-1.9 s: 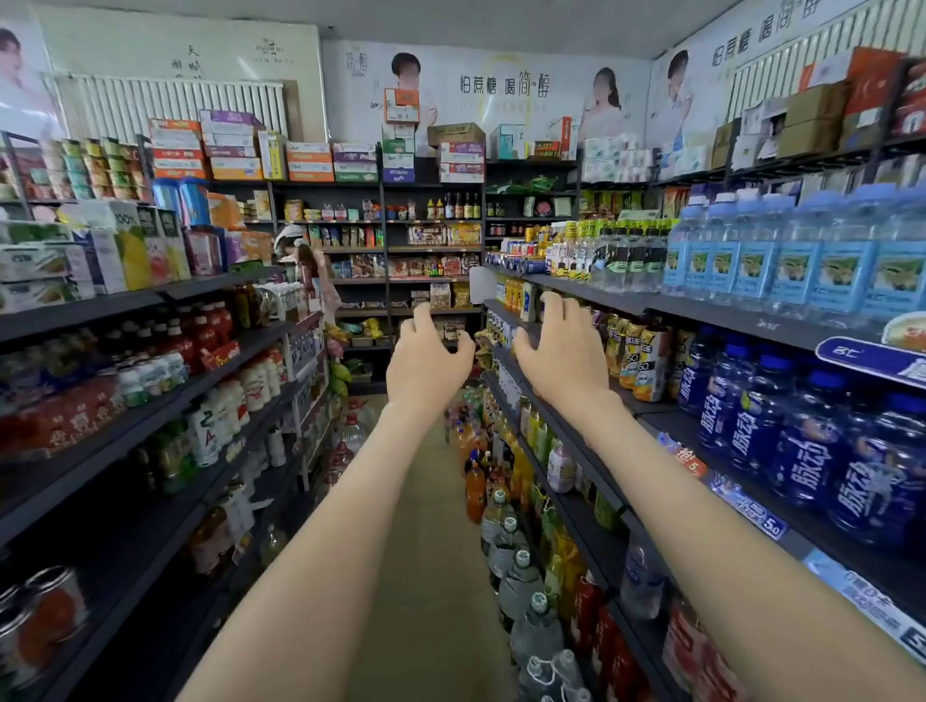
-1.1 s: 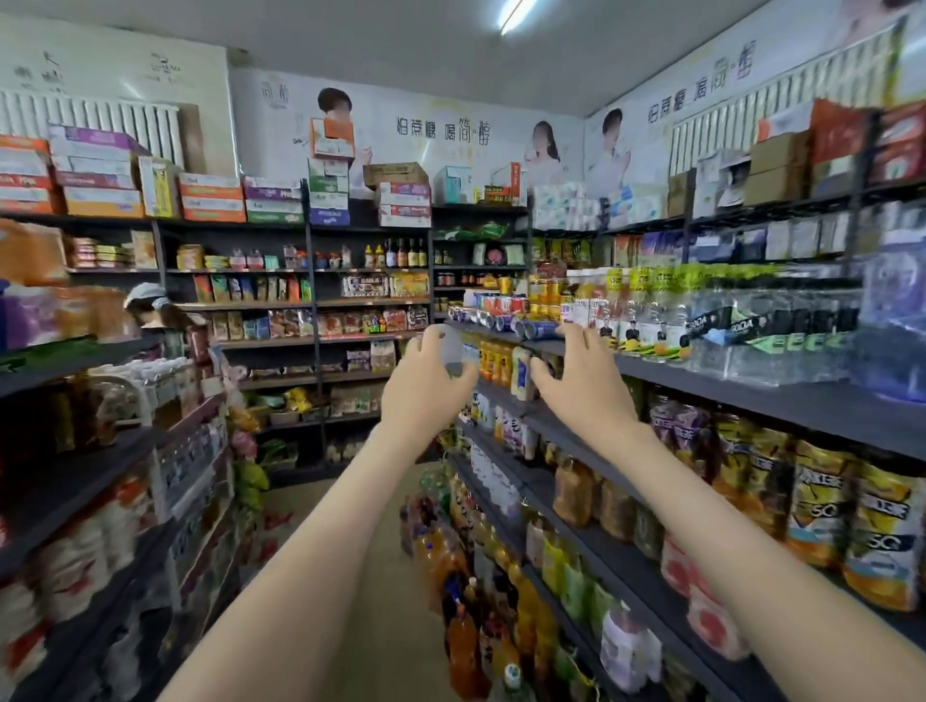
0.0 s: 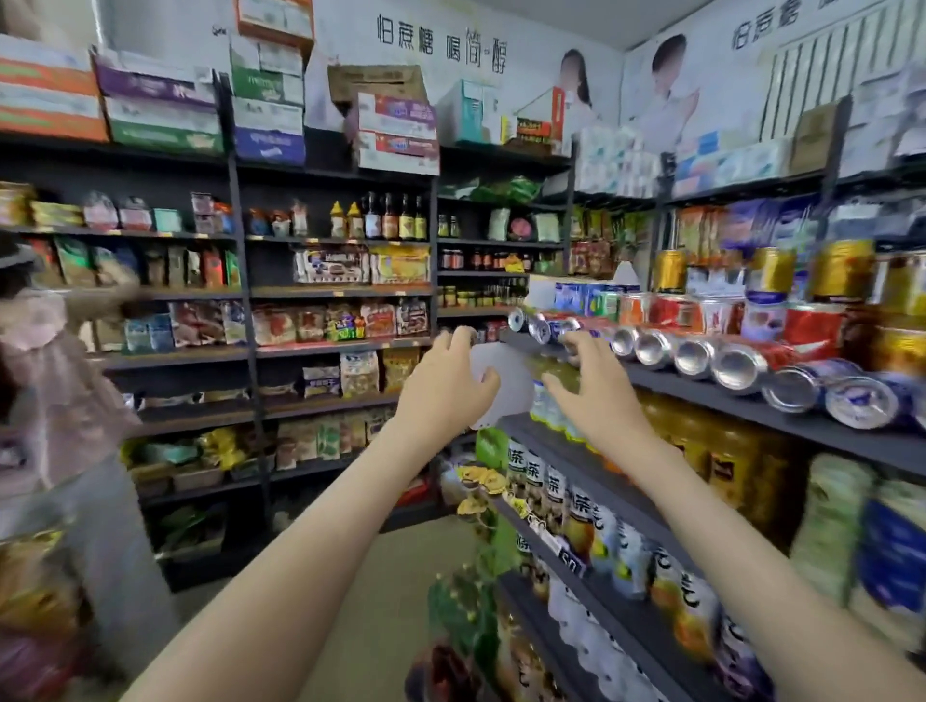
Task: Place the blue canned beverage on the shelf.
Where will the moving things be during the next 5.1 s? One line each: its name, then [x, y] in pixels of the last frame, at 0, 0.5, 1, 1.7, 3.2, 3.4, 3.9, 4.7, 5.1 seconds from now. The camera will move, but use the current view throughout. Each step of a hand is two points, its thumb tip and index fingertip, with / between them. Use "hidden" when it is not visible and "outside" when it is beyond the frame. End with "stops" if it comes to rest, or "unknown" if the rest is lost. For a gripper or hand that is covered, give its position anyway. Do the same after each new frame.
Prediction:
light blue almond milk can: hidden hidden [558, 300] [558, 300] [561, 301] [563, 294] [543, 249] [549, 294] [557, 304]
left hand: [493, 361]/[474, 327] [455, 316]/[450, 295] [478, 295]/[482, 275] [496, 287]/[502, 272] [534, 289]/[544, 275] [534, 287]/[545, 275] [530, 266]/[538, 257] [544, 277]/[541, 277] [553, 286]/[547, 282]
right hand: [546, 369]/[558, 332] [474, 307]/[484, 288] [508, 291]/[516, 272] [523, 279]/[536, 267] [552, 283]/[561, 286] [550, 270]/[568, 275] [540, 232]/[542, 236] [552, 271]/[561, 272] [555, 278]/[566, 275]

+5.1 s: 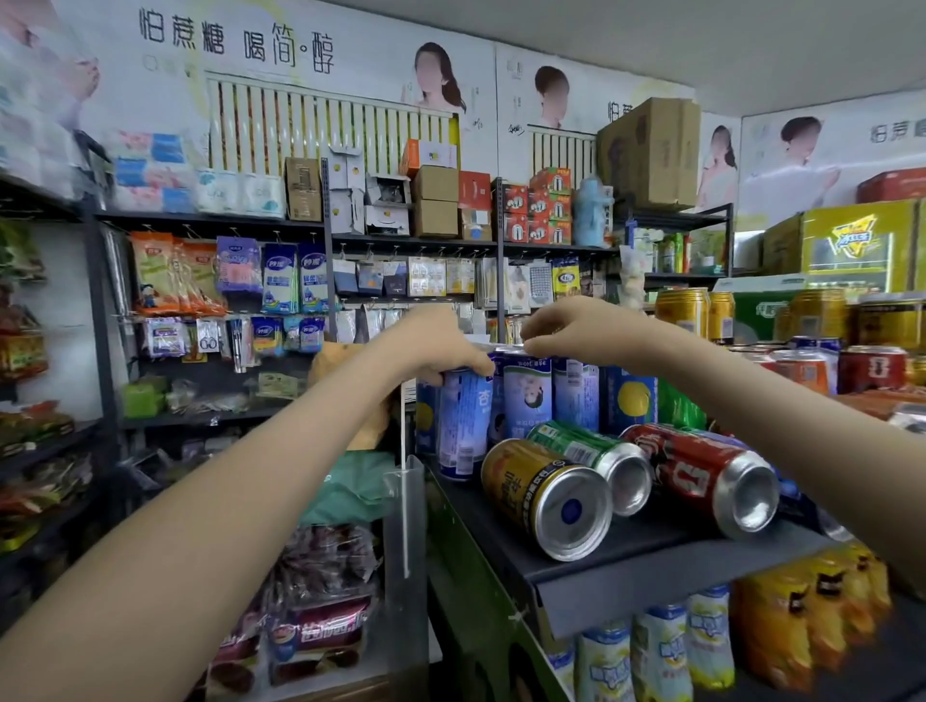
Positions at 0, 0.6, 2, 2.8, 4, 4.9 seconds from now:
light blue almond milk can: [463, 417] [493, 424] [498, 406] stops
light blue almond milk can: [528, 398] [528, 398] [525, 312] [526, 357] [523, 389] [531, 384]
left hand: [495, 367]/[460, 359] [504, 372]/[467, 368] [530, 259]/[526, 246] [543, 308]/[549, 294] [540, 367]/[548, 348] [568, 424]/[501, 443]
right hand: [521, 345]/[515, 337] [496, 377]/[533, 364] [584, 365]/[577, 327] [568, 373]/[568, 350] [499, 452]/[507, 448] [576, 422]/[561, 420]

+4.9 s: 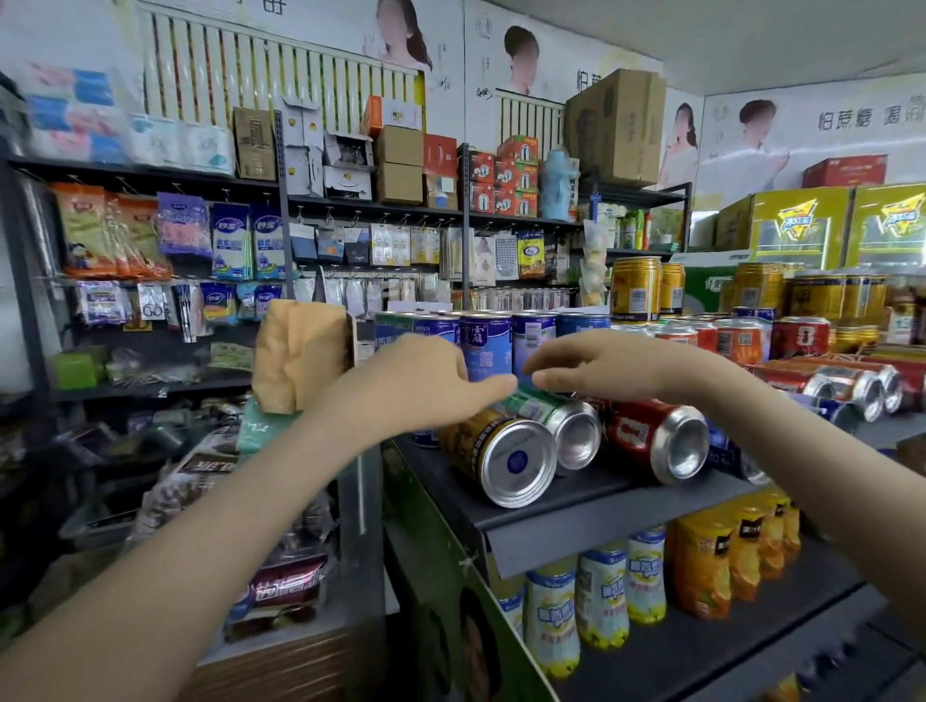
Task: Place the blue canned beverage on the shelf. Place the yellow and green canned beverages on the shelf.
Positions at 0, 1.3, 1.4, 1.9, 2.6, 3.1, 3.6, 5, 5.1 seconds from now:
gold Red Bull can: [496, 452] [470, 424] stops
green Sprite can: [557, 426] [550, 431] [551, 430] [550, 423] [539, 402] stops
blue can with yellow fruit picture: [582, 324] [582, 324] [582, 324] [582, 324] [582, 324] [605, 351] [624, 316] [637, 284] [643, 283]
left hand: [521, 378]/[456, 399] [498, 410]/[462, 370] [495, 400]/[462, 371] [492, 400]/[460, 374] [521, 373]/[480, 346] [552, 303]/[539, 293] [581, 300]/[564, 287] [624, 246]/[605, 224] [627, 247]/[624, 230]
right hand: [530, 379]/[516, 378] [508, 416]/[507, 382] [511, 416]/[508, 383] [513, 411]/[499, 371] [546, 365]/[545, 303] [565, 322]/[573, 299] [585, 263]/[590, 279] [625, 277]/[608, 242] [617, 284]/[602, 242]

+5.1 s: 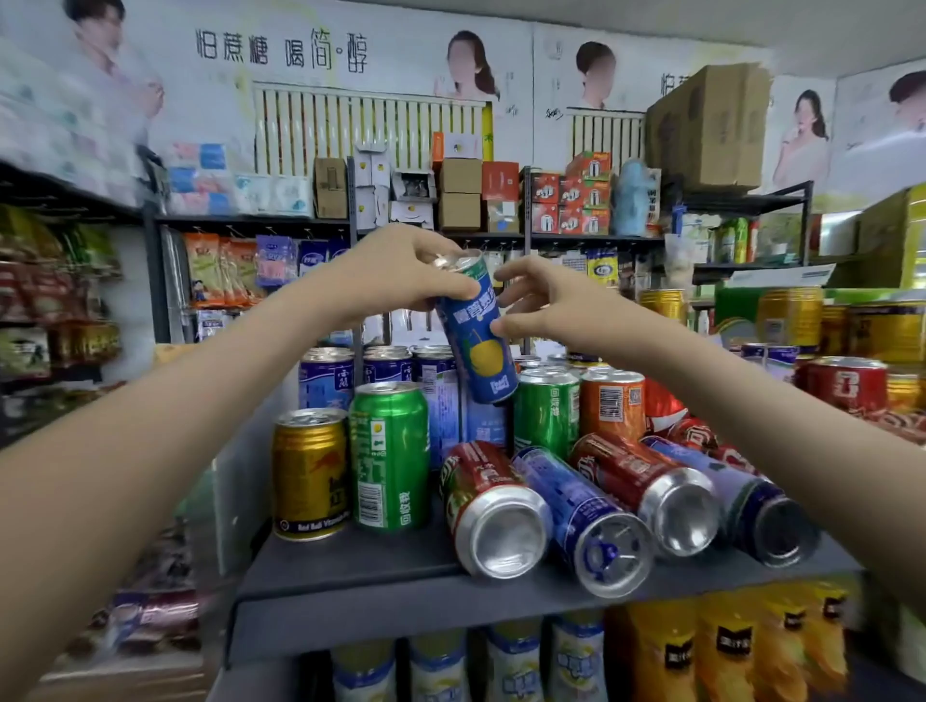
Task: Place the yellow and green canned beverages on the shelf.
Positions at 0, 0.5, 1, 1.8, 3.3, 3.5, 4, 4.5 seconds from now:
blue can with yellow fruit picture: [476, 329] [485, 387] [483, 404] stops
light blue almond milk can: hidden hidden hidden hidden [515, 231] [499, 229] [479, 252] [493, 294]
left hand: [484, 285]/[484, 266] [506, 352]/[505, 326] [502, 380]/[495, 372] [456, 338]/[468, 319] [478, 251]/[479, 280] [448, 230]/[454, 240] [475, 208]/[469, 186] [435, 354]/[441, 333]
right hand: [484, 326]/[486, 277] [506, 325]/[491, 310] [485, 358]/[483, 341] [473, 325]/[486, 336] [563, 180]/[563, 192] [557, 199]/[548, 207] [457, 258]/[458, 180] [482, 296]/[492, 236]

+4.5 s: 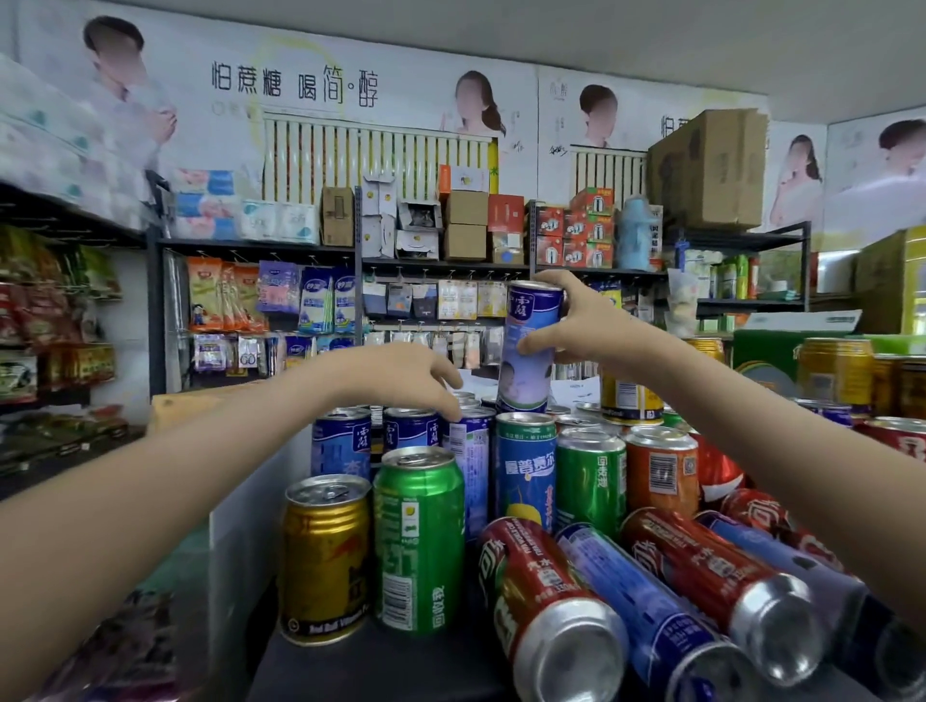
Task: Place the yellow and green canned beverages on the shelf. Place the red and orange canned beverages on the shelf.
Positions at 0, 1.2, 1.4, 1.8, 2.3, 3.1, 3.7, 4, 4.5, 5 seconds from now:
light blue almond milk can: [528, 346] [507, 409] [503, 407] [496, 412] [486, 421] hidden hidden hidden hidden hidden
light blue almond milk can: [469, 463] [465, 455] [465, 454] [457, 407] [440, 292] [463, 384] [474, 485] [476, 452] stops
left hand: [466, 414]/[469, 386] [497, 416]/[460, 407] [496, 417]/[465, 410] [478, 338]/[465, 357] [392, 249]/[403, 270] [437, 452]/[443, 407] [494, 475]/[473, 422] [497, 498]/[480, 415] [483, 623]/[481, 476] [426, 551]/[421, 432]
right hand: [516, 349]/[525, 282] [510, 415]/[521, 412] [501, 418]/[520, 415] [495, 401]/[510, 390] [499, 302]/[481, 328] [461, 329]/[471, 300] [451, 434]/[456, 410] [464, 394]/[469, 352] [470, 565]/[513, 543] [473, 587]/[499, 523]

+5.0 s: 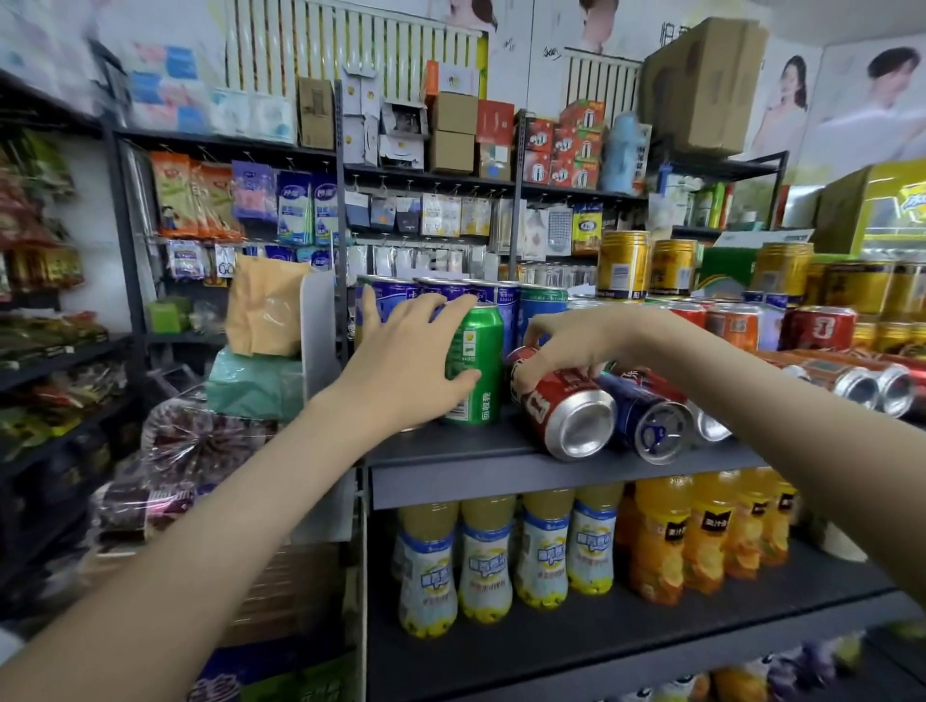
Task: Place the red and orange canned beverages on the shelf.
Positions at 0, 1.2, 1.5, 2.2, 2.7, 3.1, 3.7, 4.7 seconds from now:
red Coca-Cola can: [561, 404] [577, 348] stops
light blue almond milk can: [642, 417] [620, 422] [647, 383] [598, 363] stops
green Sprite can: [592, 332] [592, 332] [592, 332] [592, 332] [592, 332] [604, 335] [620, 276] [622, 245]
left hand: [482, 363]/[475, 282] [647, 477]/[638, 385] [697, 409]/[657, 346] [641, 288]/[609, 283] [611, 256]/[603, 256] [581, 264]/[591, 276] [620, 238]/[617, 213] [641, 216]/[613, 209]
right hand: [514, 388]/[525, 358] [652, 367]/[633, 350] [665, 368]/[643, 357] [667, 332]/[646, 320] [598, 301]/[586, 275] [582, 321]/[576, 290] [612, 272]/[607, 259] [654, 235]/[639, 214]

